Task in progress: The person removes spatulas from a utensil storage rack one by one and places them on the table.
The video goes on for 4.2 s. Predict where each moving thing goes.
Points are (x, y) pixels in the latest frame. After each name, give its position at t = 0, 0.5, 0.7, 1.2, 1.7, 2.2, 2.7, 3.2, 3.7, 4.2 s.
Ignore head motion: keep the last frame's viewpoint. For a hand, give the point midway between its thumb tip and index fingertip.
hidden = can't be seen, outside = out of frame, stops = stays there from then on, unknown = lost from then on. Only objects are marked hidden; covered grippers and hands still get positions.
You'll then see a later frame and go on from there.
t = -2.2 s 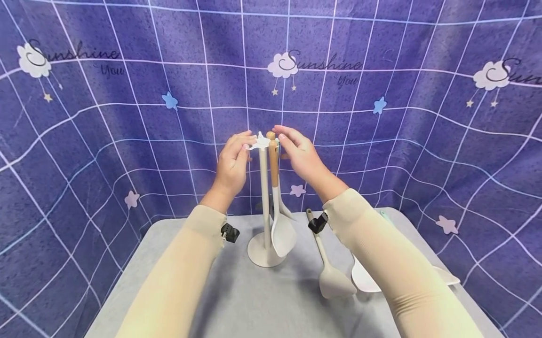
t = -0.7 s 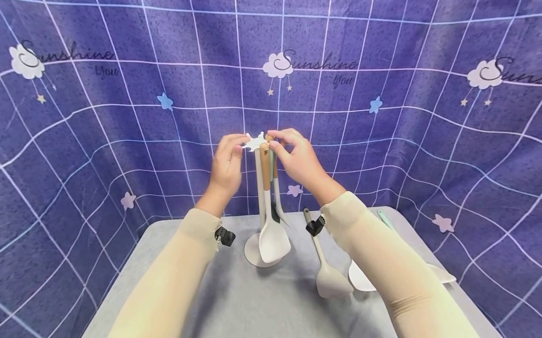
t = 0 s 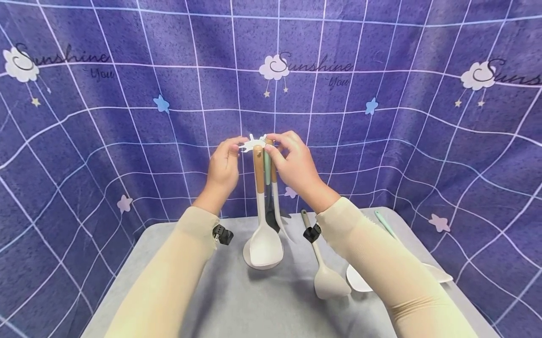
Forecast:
left hand: (236, 142) (238, 138) (239, 139) (240, 139) (238, 143) (249, 168) (256, 178) stops
right hand: (260, 142) (259, 145) (260, 144) (243, 120) (243, 138) stops

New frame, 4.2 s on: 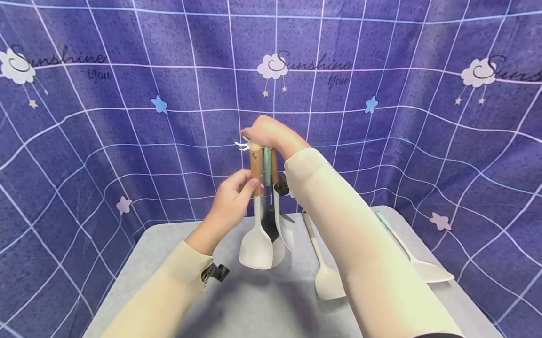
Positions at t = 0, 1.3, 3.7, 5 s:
white spatula with wooden handle: (257, 209) (168, 227) (150, 262) hidden
left hand: (254, 181) (166, 189) (152, 252) (219, 166)

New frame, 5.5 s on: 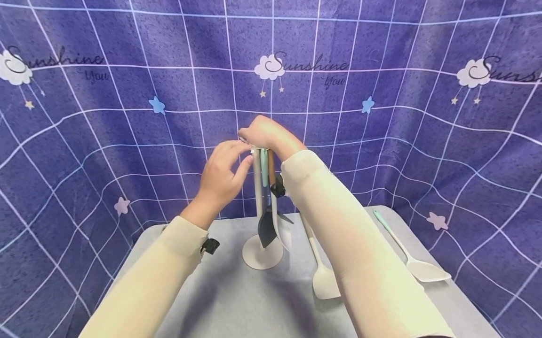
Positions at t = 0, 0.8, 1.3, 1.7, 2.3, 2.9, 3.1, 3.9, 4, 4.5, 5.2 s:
left hand: (245, 152) (248, 154) (246, 153) (244, 151) (241, 150) (241, 149) (240, 149) (241, 148) (241, 148) (241, 148) (234, 148)
right hand: (240, 138) (242, 137) (247, 136) (251, 138) (253, 141) (256, 141) (256, 141) (258, 141) (256, 140) (245, 135) (246, 140)

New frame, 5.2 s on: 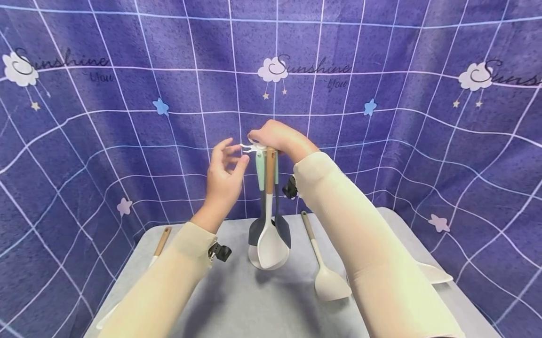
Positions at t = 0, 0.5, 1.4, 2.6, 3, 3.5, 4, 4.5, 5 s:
dark spatula with mint handle: (262, 201) (262, 201) (259, 202) (255, 204) (255, 205) (253, 206) (252, 205) (229, 211) (201, 220)
left hand: (238, 149) (254, 174) (256, 175) (255, 177) (253, 178) (252, 180) (250, 183) (222, 184) (197, 187)

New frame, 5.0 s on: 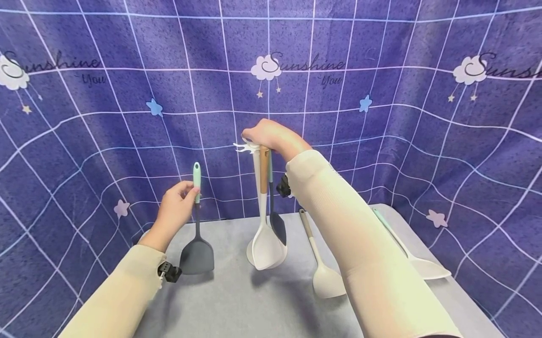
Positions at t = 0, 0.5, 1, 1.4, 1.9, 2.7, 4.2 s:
dark spatula with mint handle: (197, 221) (185, 239) (180, 253) (178, 261) (177, 266) stops
left hand: (193, 187) (183, 201) (179, 218) (178, 228) (178, 238) (175, 259) (173, 257)

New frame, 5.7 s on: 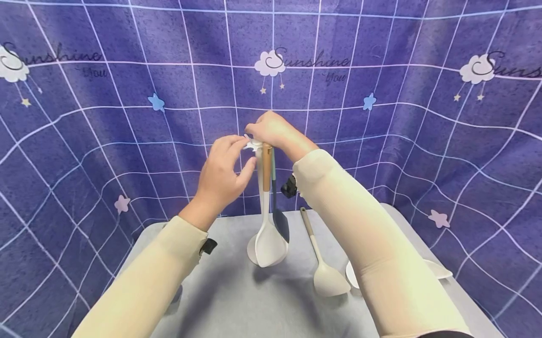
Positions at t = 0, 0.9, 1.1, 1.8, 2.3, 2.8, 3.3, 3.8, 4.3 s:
right hand: (249, 132) (249, 131) (251, 132) (257, 135) (261, 138) (263, 140) (254, 144) (252, 143) (256, 137)

